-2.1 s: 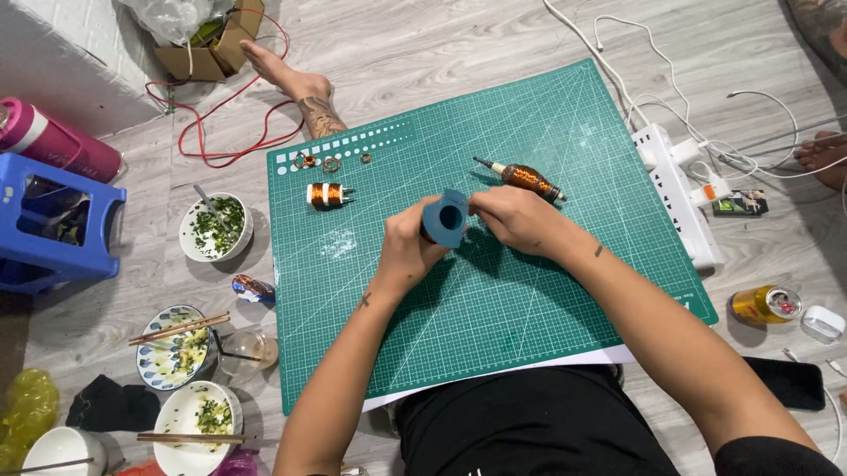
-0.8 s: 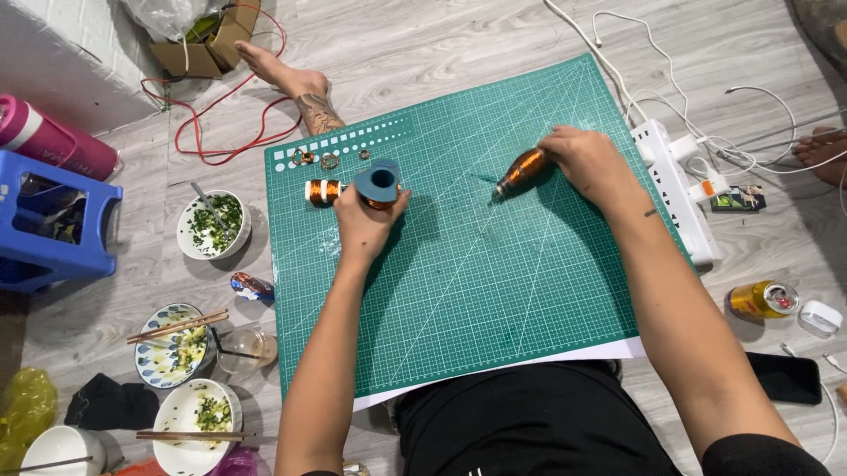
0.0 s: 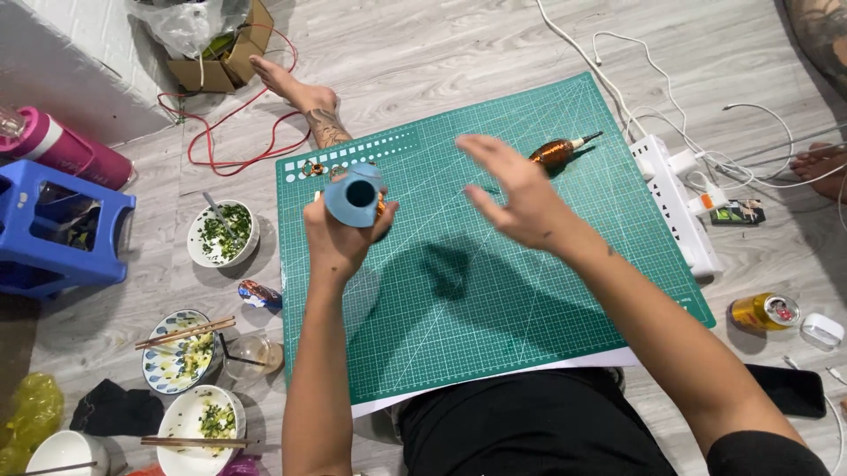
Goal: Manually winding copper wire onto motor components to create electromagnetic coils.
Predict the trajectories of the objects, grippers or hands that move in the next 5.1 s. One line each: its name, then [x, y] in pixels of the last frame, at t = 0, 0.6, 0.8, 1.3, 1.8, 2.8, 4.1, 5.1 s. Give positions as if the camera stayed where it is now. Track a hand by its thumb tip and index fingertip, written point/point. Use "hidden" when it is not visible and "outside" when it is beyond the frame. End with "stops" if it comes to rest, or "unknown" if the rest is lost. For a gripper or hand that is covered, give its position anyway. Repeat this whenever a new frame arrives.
blue spool of copper wire: [355, 201] [386, 215] [413, 223] [462, 247] [400, 213] [458, 236] [407, 203] [439, 240]
left hand: [398, 204]/[374, 192] [415, 227]/[398, 208] [421, 242]/[412, 219] [458, 234]/[462, 228] [414, 220]/[406, 198] [441, 245]/[459, 216] [394, 190]/[390, 190] [438, 223]/[433, 221]
right hand: [471, 184]/[456, 140] [444, 247]/[436, 250] [445, 264]/[450, 268] [473, 198]/[466, 206] [459, 232]/[453, 243] [482, 200]/[472, 200] [450, 247]/[451, 252] [467, 206]/[458, 211]

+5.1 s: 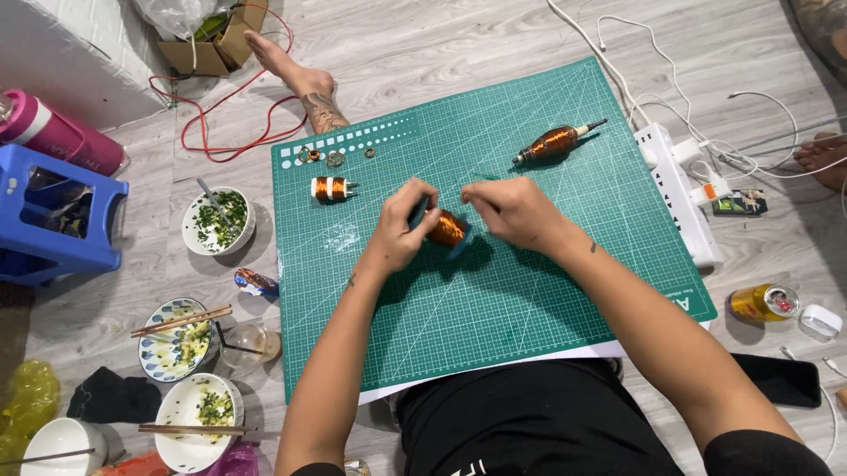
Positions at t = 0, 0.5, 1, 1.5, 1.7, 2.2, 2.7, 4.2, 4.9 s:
blue spool of copper wire: [442, 227] [421, 207] [415, 200] [410, 198] [436, 224] [432, 217] [413, 199] [403, 187] [392, 182]
copper-wound motor rotor with shaft: [555, 143] [555, 143] [555, 143] [555, 143] [555, 143] [549, 146] [542, 157] [529, 172] [533, 175]
left hand: [441, 210]/[436, 208] [414, 190]/[409, 191] [400, 187]/[396, 187] [392, 183]/[392, 186] [432, 208]/[427, 205] [423, 203]/[419, 201] [394, 183]/[393, 190] [398, 175]/[381, 184] [388, 172]/[371, 181]
right hand: [471, 193]/[462, 197] [457, 222]/[444, 227] [448, 245]/[444, 250] [453, 248]/[429, 241] [467, 202]/[452, 209] [458, 231]/[445, 242] [451, 240]/[444, 240] [463, 206]/[458, 210] [557, 187]/[554, 172]

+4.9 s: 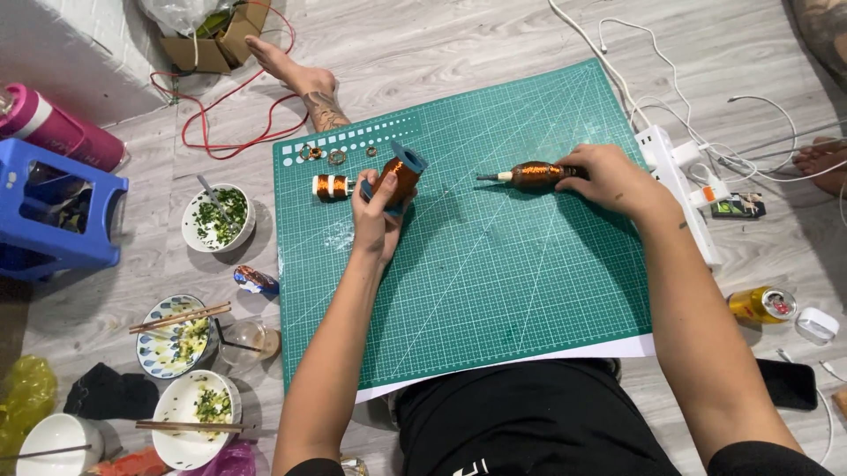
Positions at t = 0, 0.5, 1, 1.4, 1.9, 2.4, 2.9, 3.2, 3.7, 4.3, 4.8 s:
blue spool of copper wire: [396, 180] [356, 173] [308, 173] [387, 189] [419, 196] [434, 231] [457, 246] [397, 207] [430, 235] [440, 247] [430, 199]
copper-wound motor rotor with shaft: [536, 176] [541, 160] [546, 154] stops
left hand: [392, 170]/[374, 179] [351, 165]/[337, 174] [287, 169]/[288, 170] [385, 189]/[361, 179] [421, 191]/[399, 186] [418, 215]/[424, 209] [451, 234]/[450, 226] [376, 195]/[384, 193] [418, 220]/[423, 213] [436, 231]/[433, 226] [411, 190]/[403, 190]
right hand: [560, 188]/[557, 172] [565, 168]/[561, 152] [569, 164]/[562, 130] [438, 234]/[417, 189] [446, 241]/[434, 238] [460, 246]/[456, 248] [482, 193]/[471, 193] [450, 258]/[424, 256] [464, 221]/[451, 220] [464, 216]/[455, 222] [454, 221]/[456, 234]

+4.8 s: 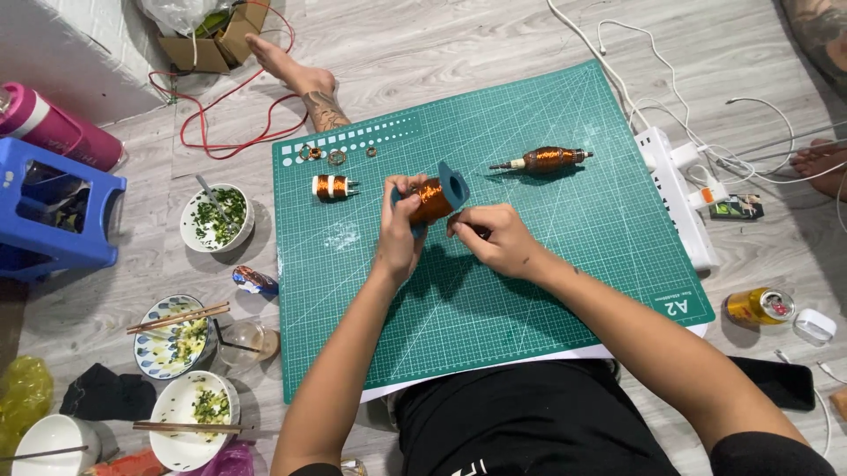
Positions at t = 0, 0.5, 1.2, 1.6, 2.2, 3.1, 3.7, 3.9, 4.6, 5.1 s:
blue spool of copper wire: [431, 200] [446, 195] [446, 215] [432, 220] [393, 202] [384, 210] [311, 188] [327, 184] [390, 213] [391, 218]
left hand: [413, 191]/[404, 191] [451, 199]/[429, 178] [460, 230]/[448, 189] [458, 223]/[452, 197] [404, 197]/[400, 178] [380, 205]/[391, 186] [302, 180]/[308, 162] [321, 172]/[323, 159] [395, 214]/[400, 192] [391, 217]/[401, 201]
right hand: [455, 222]/[456, 235] [471, 203]/[468, 221] [458, 216]/[479, 221] [457, 222]/[456, 194] [477, 196]/[462, 172] [472, 193]/[464, 167] [524, 170]/[512, 204] [482, 231]/[474, 244] [457, 231]/[438, 190] [506, 155]/[475, 184]

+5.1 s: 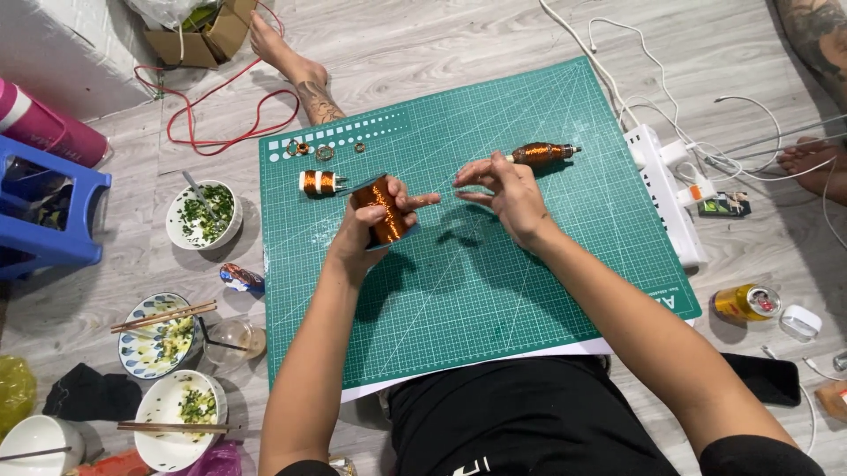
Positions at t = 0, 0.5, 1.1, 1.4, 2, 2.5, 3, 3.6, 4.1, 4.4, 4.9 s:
blue spool of copper wire: [383, 212] [402, 230] [391, 224] [371, 204] [373, 202] [376, 200] [377, 200] [374, 197] [372, 196] stops
left hand: [382, 210]/[392, 194] [403, 236]/[416, 216] [396, 226]/[404, 208] [379, 198]/[382, 184] [386, 196]/[389, 182] [394, 195]/[395, 179] [398, 195]/[399, 180] [395, 192]/[393, 177] [390, 193]/[389, 176] [382, 190]/[382, 176] [382, 188]/[382, 176]
right hand: [497, 148]/[466, 178] [501, 149]/[487, 175] [529, 129]/[520, 149] [571, 106]/[555, 95] [633, 88]/[633, 54] [674, 85]/[626, 113] [696, 100]/[625, 71] [693, 86]/[629, 122] [668, 77]/[621, 119] [684, 77]/[615, 102] [644, 104]/[644, 65]

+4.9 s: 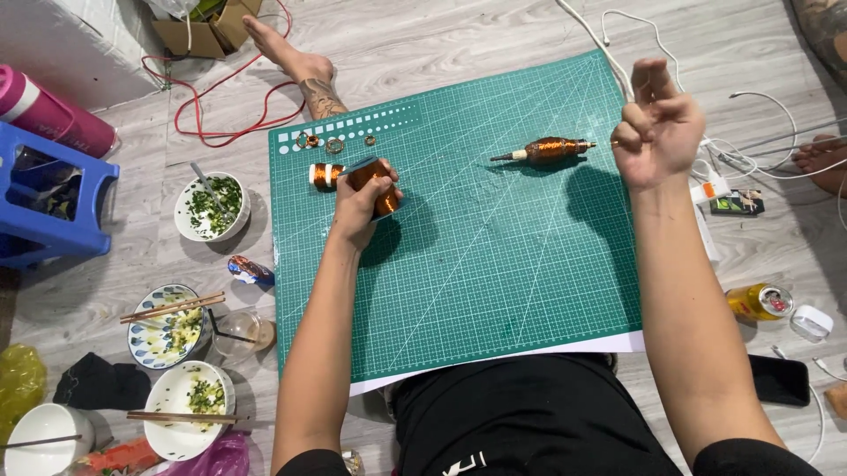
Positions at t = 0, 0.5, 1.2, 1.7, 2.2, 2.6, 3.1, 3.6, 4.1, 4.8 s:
right hand: [661, 99]/[663, 58] [663, 70]/[655, 75] [643, 99]/[651, 54] [675, 71]/[682, 58] [678, 71]/[667, 49] [653, 84]/[691, 72] [728, 80]/[665, 73] [657, 84]/[679, 40] [709, 70]/[664, 64] [666, 87]/[701, 48]

